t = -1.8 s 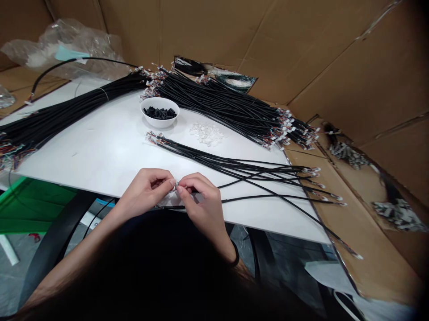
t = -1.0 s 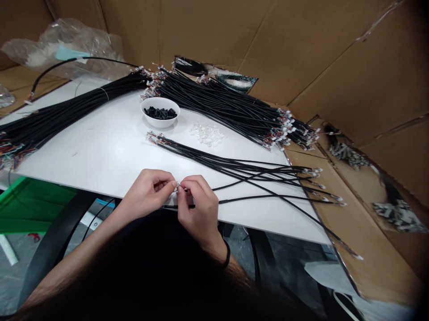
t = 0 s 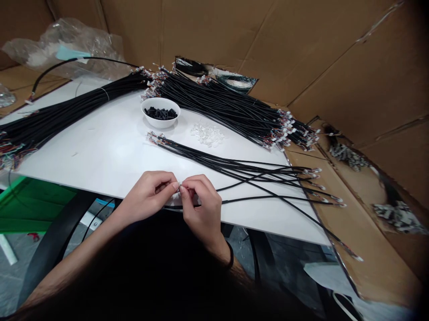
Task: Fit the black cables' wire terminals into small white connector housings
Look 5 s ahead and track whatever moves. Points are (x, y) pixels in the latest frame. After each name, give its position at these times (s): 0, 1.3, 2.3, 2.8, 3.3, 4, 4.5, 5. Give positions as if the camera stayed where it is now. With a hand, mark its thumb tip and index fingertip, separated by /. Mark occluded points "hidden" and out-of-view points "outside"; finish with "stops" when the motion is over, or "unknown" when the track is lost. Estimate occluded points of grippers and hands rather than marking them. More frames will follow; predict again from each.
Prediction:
small white connector housing: (179, 185) (166, 170) (176, 181) (176, 179) (169, 179) (171, 181) stops
left hand: (180, 183)/(173, 197) (169, 168)/(169, 186) (179, 182)/(175, 187) (178, 178)/(174, 183) (170, 178)/(176, 176) (173, 183)/(178, 174) (177, 185)/(179, 174) (177, 182)/(177, 176)
right hand: (184, 186)/(180, 192) (183, 187)/(179, 192) (184, 186)/(180, 190) (180, 188)/(176, 188) (182, 186)/(178, 190) (186, 185)/(177, 188) (175, 189)/(172, 194) (179, 187)/(176, 195)

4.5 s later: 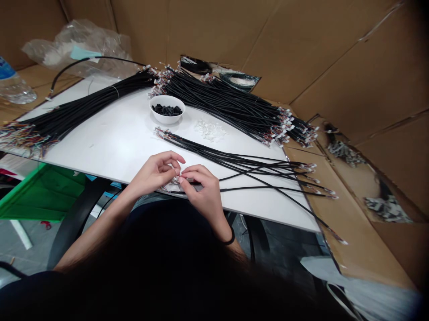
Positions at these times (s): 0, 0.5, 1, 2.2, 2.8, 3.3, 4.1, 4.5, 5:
left hand: (182, 173)/(184, 164) (183, 170)/(182, 166) (184, 167)/(172, 180) (185, 171)/(174, 183) (186, 172)/(175, 184) (187, 174)/(177, 186) (185, 169)/(175, 182) stops
right hand: (181, 177)/(178, 181) (184, 175)/(181, 181) (186, 175)/(183, 179) (182, 183)/(183, 186) (180, 185)/(181, 188) (181, 188)/(182, 191) (180, 186)/(184, 183) (182, 182)/(186, 184) (178, 184)/(183, 185)

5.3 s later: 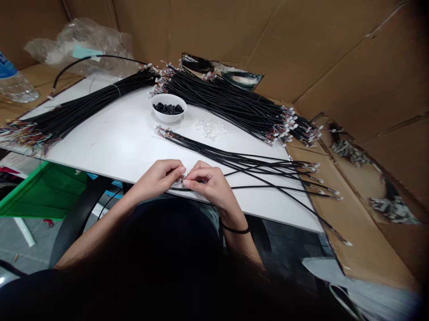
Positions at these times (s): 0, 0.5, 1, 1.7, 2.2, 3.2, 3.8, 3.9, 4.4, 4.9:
small white connector housing: (184, 172) (185, 172) (187, 174) (188, 175) (186, 173) (176, 159) (179, 165) (180, 166) (182, 169) (184, 173)
left hand: (186, 168)/(177, 181) (186, 169)/(177, 181) (188, 170)/(181, 182) (190, 172)/(184, 183) (188, 167)/(180, 181) (180, 157)/(177, 168) (181, 160)/(179, 170) (181, 161)/(179, 171) (182, 163)/(181, 172) (185, 167)/(183, 174)

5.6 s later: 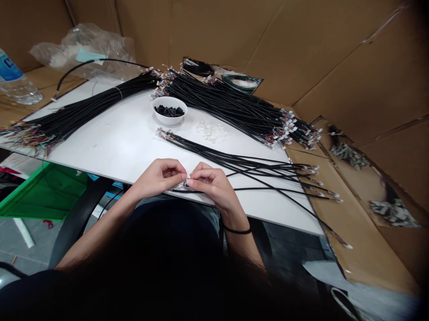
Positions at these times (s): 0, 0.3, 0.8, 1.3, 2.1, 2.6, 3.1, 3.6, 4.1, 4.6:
small white connector housing: (186, 177) (187, 176) (186, 176) (186, 176) (186, 177) (185, 178) (182, 177) (184, 174) (183, 172) (181, 168)
left hand: (189, 178)/(186, 179) (188, 178)/(184, 183) (188, 176)/(182, 182) (188, 176)/(182, 182) (188, 182)/(184, 183) (185, 182)/(183, 184) (184, 182)/(180, 185) (188, 178)/(179, 185) (185, 174)/(179, 181) (183, 170)/(178, 179)
right hand: (185, 183)/(188, 182) (185, 183)/(188, 182) (185, 183)/(188, 182) (184, 182)/(187, 182) (185, 182)/(188, 183) (184, 183)/(186, 183) (182, 182)/(185, 184) (185, 178)/(187, 182) (184, 173)/(184, 179) (183, 169)/(183, 176)

